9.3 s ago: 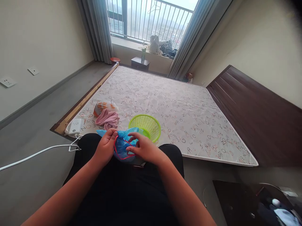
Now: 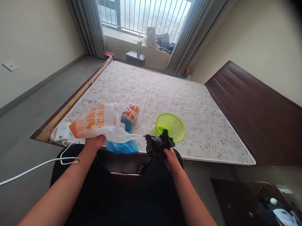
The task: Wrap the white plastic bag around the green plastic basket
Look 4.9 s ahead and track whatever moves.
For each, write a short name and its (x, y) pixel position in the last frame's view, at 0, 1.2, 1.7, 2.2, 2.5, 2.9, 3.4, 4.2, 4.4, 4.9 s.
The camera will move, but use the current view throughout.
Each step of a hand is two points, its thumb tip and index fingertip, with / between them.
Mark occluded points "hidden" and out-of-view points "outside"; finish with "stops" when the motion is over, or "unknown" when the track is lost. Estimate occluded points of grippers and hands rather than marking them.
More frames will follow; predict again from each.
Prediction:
white plastic bag with orange print: hidden (91, 119) (100, 120) (125, 125) (135, 135) (142, 139) (147, 143) (145, 159) (142, 148) (156, 138)
crumpled black plastic bag: (159, 144) (126, 110) stops
right hand: (160, 146)/(157, 141) (123, 120)/(119, 114) (132, 117)/(131, 114) (144, 122)/(150, 115) (155, 132)/(163, 123) (186, 134)/(187, 128) (157, 152)/(158, 142) (154, 165)/(149, 158) (166, 150)/(165, 146) (176, 147)/(178, 139)

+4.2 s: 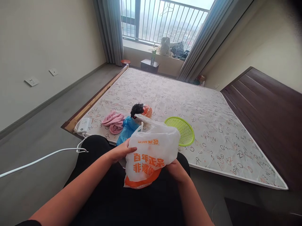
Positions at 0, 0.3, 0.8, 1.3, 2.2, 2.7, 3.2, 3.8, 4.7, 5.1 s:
white plastic bag with orange print: (151, 154) (149, 144) (163, 136) (153, 138) (151, 155) (153, 156) (141, 148) (153, 152) (182, 131) (176, 135)
left hand: (138, 149)/(140, 139) (127, 134)/(126, 128) (128, 142)/(128, 131) (124, 135)/(121, 132) (137, 163)/(131, 136) (135, 167)/(140, 159) (120, 133)/(122, 132) (137, 149)/(139, 139) (178, 134)/(178, 128) (173, 138)/(169, 137)
right hand: (159, 160)/(155, 154) (172, 150)/(171, 146) (182, 147)/(185, 141) (178, 148)/(180, 143) (173, 152)/(176, 151) (172, 158)/(171, 144) (179, 155)/(177, 153) (178, 147)/(174, 141) (189, 135)/(194, 130) (179, 139)/(178, 139)

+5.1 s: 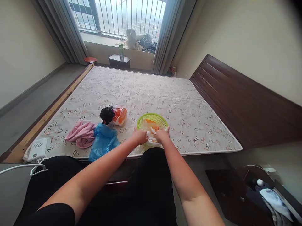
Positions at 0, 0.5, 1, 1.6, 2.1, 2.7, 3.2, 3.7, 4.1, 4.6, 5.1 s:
green plastic basket: (152, 126) (133, 131) (132, 135) (132, 135) (132, 135) (132, 135) (132, 135) (132, 135) (135, 141) (133, 143) (131, 148)
white plastic bag with orange print: (152, 132) (137, 138) (133, 139) (132, 134) (135, 134) (134, 139) (136, 138) (136, 138) (136, 144) (134, 142) (131, 145)
left hand: (148, 136)/(146, 136) (125, 137)/(125, 137) (116, 132)/(118, 129) (131, 140)/(132, 134) (135, 143)/(135, 136) (125, 155)/(128, 143) (124, 151)/(127, 145) unknown
right hand: (156, 135)/(155, 135) (150, 129)/(151, 121) (148, 137)/(147, 130) (166, 128)/(172, 121) (140, 137)/(137, 133) (143, 150)/(145, 136) (142, 153)/(139, 150) (152, 147)/(153, 145) (148, 139)/(153, 132) (148, 145)/(147, 135) (146, 139)/(144, 134)

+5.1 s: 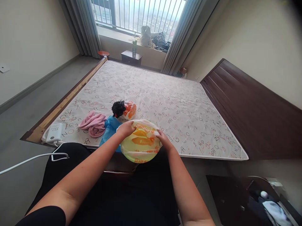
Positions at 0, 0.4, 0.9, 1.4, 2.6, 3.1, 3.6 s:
green plastic basket: (141, 142) (141, 141) (140, 138) (140, 136) (141, 135) stops
white plastic bag with orange print: (141, 139) (141, 139) (141, 136) (141, 134) stops
left hand: (136, 127)/(134, 124) (136, 128)/(138, 126) (130, 129)/(132, 120) (150, 142)/(146, 134) (147, 141)/(146, 138) unknown
right hand: (156, 135)/(153, 130) (159, 130)/(153, 128) (156, 129)/(154, 130) (160, 135)/(160, 134) (164, 134)/(167, 131) (165, 136)/(167, 132) (162, 136)/(165, 131)

